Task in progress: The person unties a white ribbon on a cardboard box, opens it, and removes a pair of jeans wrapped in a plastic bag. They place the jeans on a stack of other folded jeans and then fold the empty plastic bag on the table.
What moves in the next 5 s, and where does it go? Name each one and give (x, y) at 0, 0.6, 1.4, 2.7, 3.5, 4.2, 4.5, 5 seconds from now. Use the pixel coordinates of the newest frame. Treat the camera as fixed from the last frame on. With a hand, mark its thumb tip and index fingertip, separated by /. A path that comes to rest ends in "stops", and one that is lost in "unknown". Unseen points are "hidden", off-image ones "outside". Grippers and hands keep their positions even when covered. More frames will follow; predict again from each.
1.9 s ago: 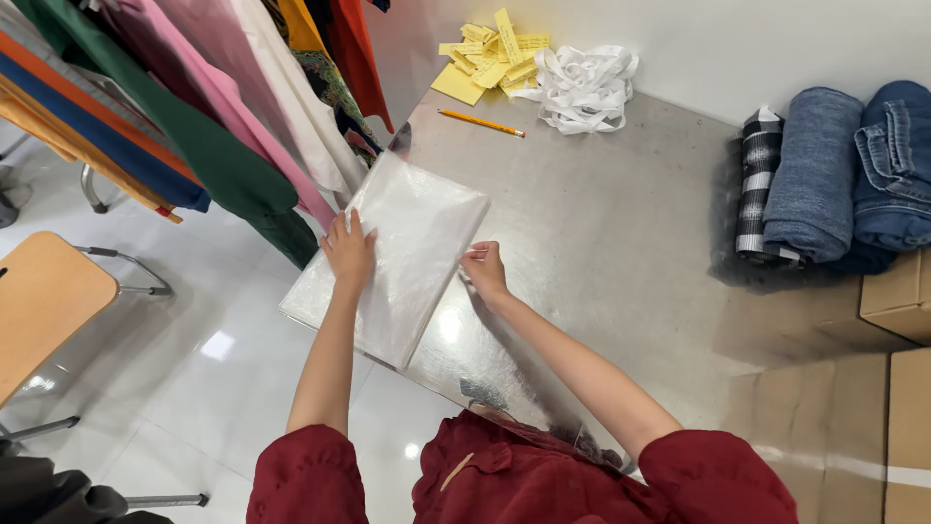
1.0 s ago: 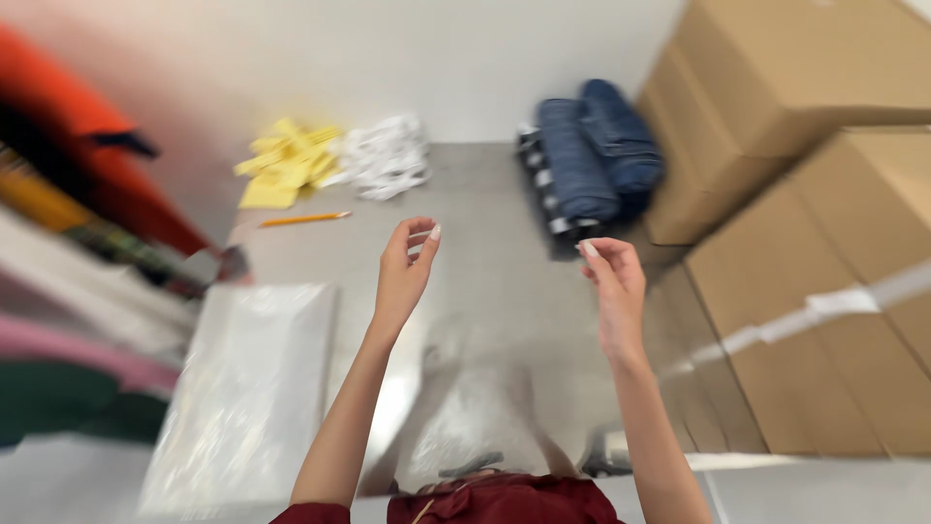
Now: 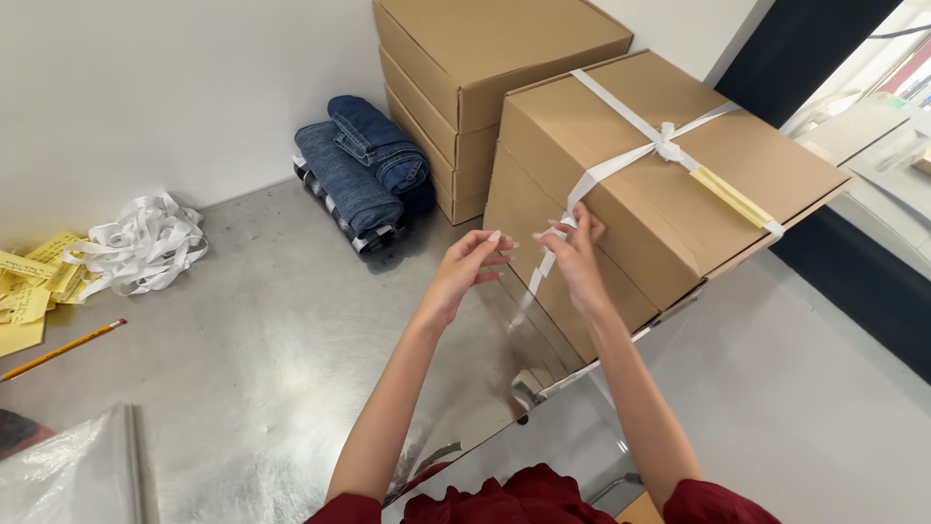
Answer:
brown cardboard box with hinged lid: (662, 164) (656, 181) (485, 285) (273, 360) (285, 346) stops
white ribbon: (665, 144) (655, 157) (469, 264) (278, 347) (288, 346) stops
yellow paper label: (730, 196) (740, 211) (582, 297) (344, 312) stops
left hand: (498, 236)/(507, 239) (535, 168)/(530, 199) (343, 330)/(353, 323) (257, 424)/(265, 457) (248, 428)/(223, 450) (249, 377)/(239, 387) (244, 360)/(242, 371) (255, 364)/(261, 375)
right hand: (536, 235)/(577, 205) (559, 235)/(553, 210) (426, 461)/(398, 390) (330, 444)/(308, 434) (328, 390)/(327, 401) (321, 339)/(326, 349) (323, 339)/(325, 349) (355, 322)/(348, 309)

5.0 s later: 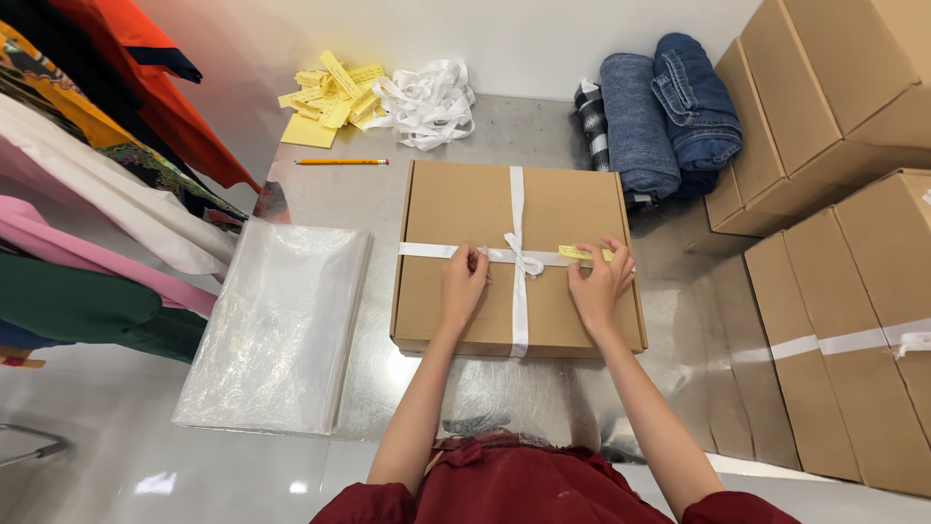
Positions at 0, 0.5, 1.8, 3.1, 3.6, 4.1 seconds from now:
yellow paper label: (585, 253) (565, 238) (392, 157) (364, 76) stops
left hand: (485, 253)/(484, 265) (486, 249)/(486, 264) (387, 192)/(387, 190) (403, 159)/(405, 154) (504, 257)/(508, 245) (515, 256)/(509, 248)
right hand: (577, 266)/(580, 251) (563, 248)/(558, 240) (523, 184)/(536, 158) (522, 188)/(517, 172) (541, 255)/(535, 241) (529, 263)/(534, 260)

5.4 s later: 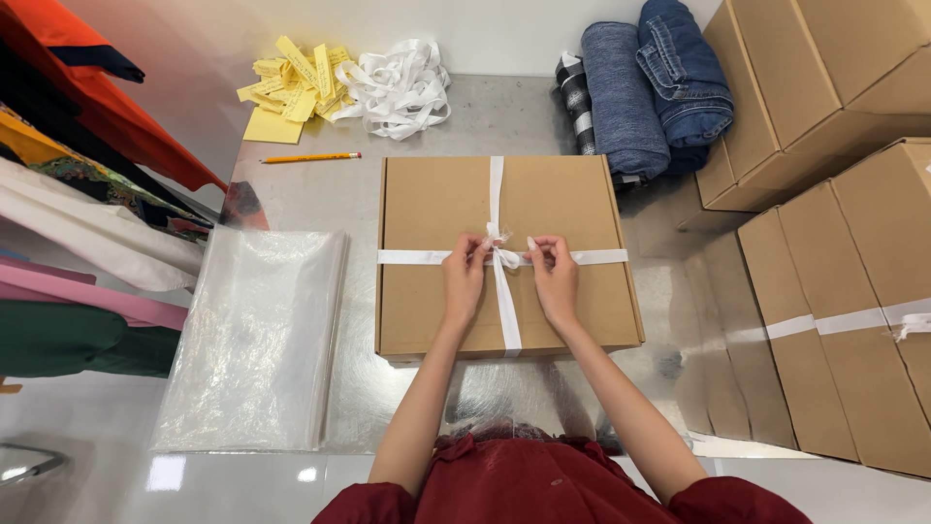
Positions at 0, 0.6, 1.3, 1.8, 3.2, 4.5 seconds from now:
white ribbon: (500, 255) (505, 253) (506, 249) (508, 254) (509, 258) (486, 381)
left hand: (485, 243)/(488, 246) (487, 246)/(485, 249) (489, 247)/(460, 223) (457, 253)/(451, 232) (391, 239)/(384, 260) (475, 373)/(467, 376)
right hand: (533, 245)/(535, 244) (511, 227)/(516, 216) (520, 230)/(515, 221) (589, 211)/(577, 210) (635, 234)/(643, 253) (573, 387)/(574, 397)

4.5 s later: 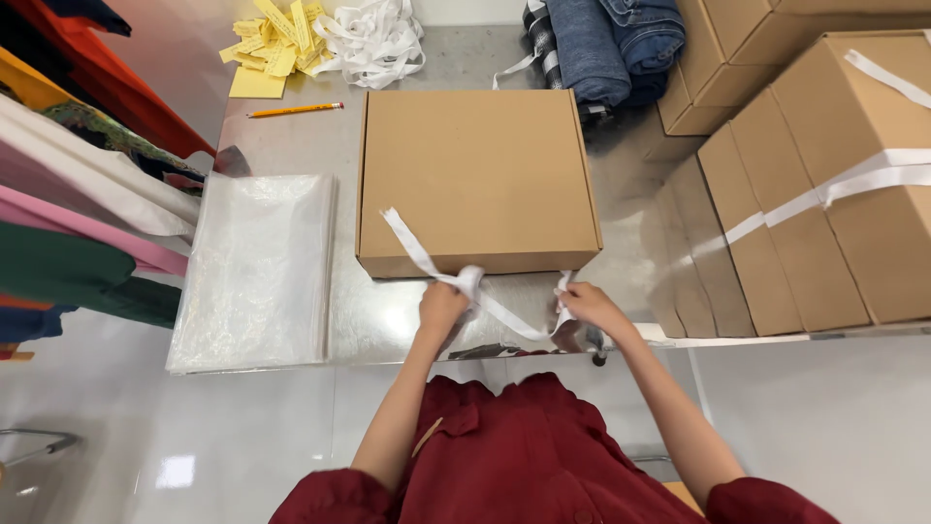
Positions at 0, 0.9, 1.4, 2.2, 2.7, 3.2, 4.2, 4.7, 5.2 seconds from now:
white ribbon: (477, 291) (504, 324) (492, 324) (485, 379) (483, 322) (502, 347) (502, 192) (444, 170) (431, 98)
left hand: (467, 293)/(460, 299) (521, 313)/(521, 316) (481, 319)/(492, 318) (511, 364)/(506, 375) (482, 293)/(490, 294) (526, 301)/(533, 311) (471, 291)/(466, 287) (424, 163)/(431, 159) (362, 93)/(371, 100)
right hand: (558, 298)/(560, 310) (551, 308)/(548, 304) (516, 309)/(517, 322) (507, 286)/(501, 284) (495, 387)/(494, 381) (498, 345)/(515, 271) (485, 172)/(487, 193) (395, 183)/(415, 171) (404, 90)/(409, 103)

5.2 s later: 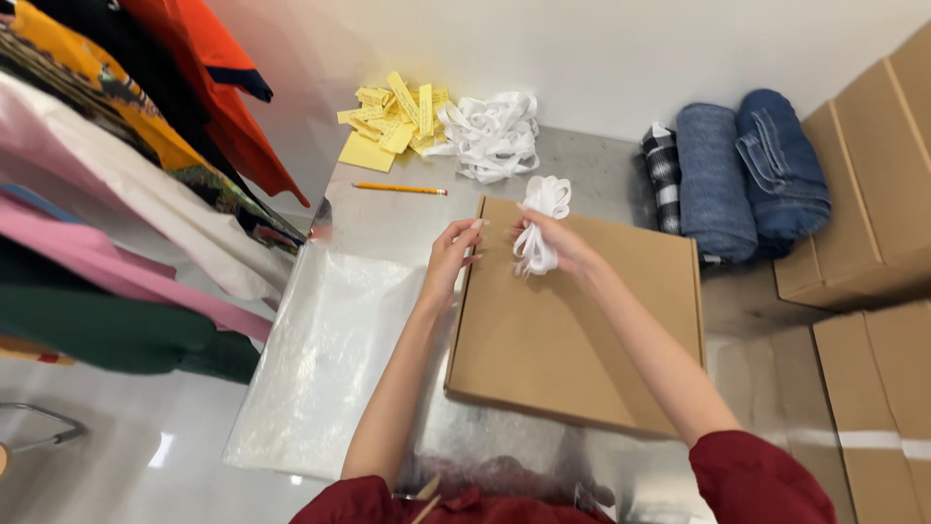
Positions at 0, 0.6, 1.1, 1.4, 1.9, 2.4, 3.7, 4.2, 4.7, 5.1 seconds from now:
brown cardboard box with hinged lid: (577, 316) (577, 316) (577, 316) (577, 316) (584, 319) (598, 339) (688, 410) (675, 349) (693, 305) (701, 315)
white ribbon: (541, 226) (486, 118) (483, 131) stops
left hand: (481, 223)/(484, 224) (456, 193)/(469, 196) (444, 195)/(456, 196) (438, 219)/(448, 221) (480, 300)/(468, 294) (531, 375)/(499, 351) (615, 448)/(576, 408) (545, 297)/(544, 288) (593, 238)/(591, 228) (581, 291)/(585, 283)
right hand: (516, 213)/(518, 228) (478, 117)/(515, 84) (519, 140)/(533, 121) (592, 211)/(597, 191) (710, 365)/(736, 348) (724, 412)/(717, 402) outside/(843, 504) outside outside (912, 395)/(895, 379)

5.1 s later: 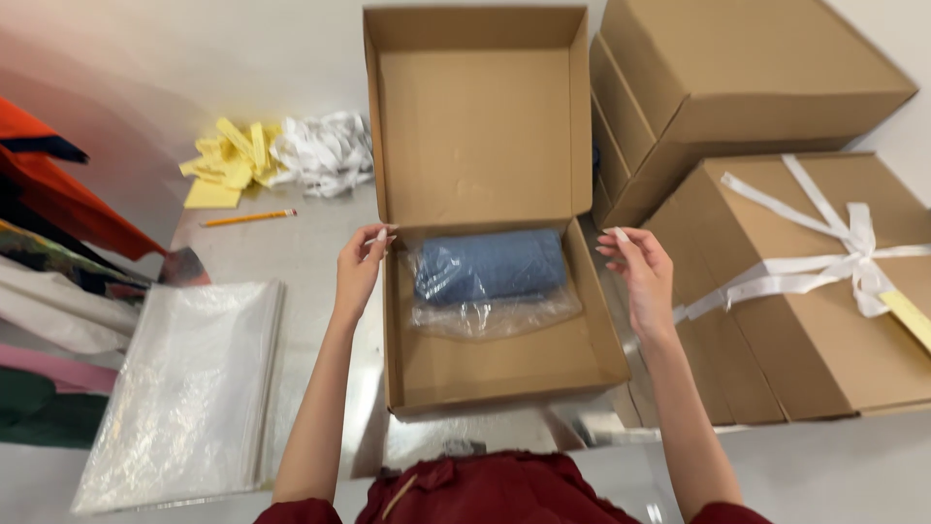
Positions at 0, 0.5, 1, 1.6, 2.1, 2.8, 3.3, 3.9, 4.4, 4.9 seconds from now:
rolled jeans in clear plastic bag: (490, 272) (490, 272) (501, 258) (589, 238) (666, 299) (681, 292) (669, 295) (661, 299) (641, 300) (635, 305)
left hand: (384, 232)/(391, 227) (432, 299)/(434, 293) (418, 287)/(425, 282) (493, 258)/(498, 260) (586, 295)/(586, 295) (681, 310)/(664, 305) (635, 340)/(628, 318) (627, 327)/(631, 311) (612, 321)/(604, 313) (482, 281)/(481, 276)
right hand: (621, 235)/(614, 230) (520, 353)/(495, 302) (523, 277)/(507, 270) (656, 230)/(652, 223) (726, 286)/(723, 282) (683, 304)/(684, 276) (656, 345)/(663, 296) (653, 371)/(644, 318) (623, 362)/(623, 323) (577, 311)/(579, 279)

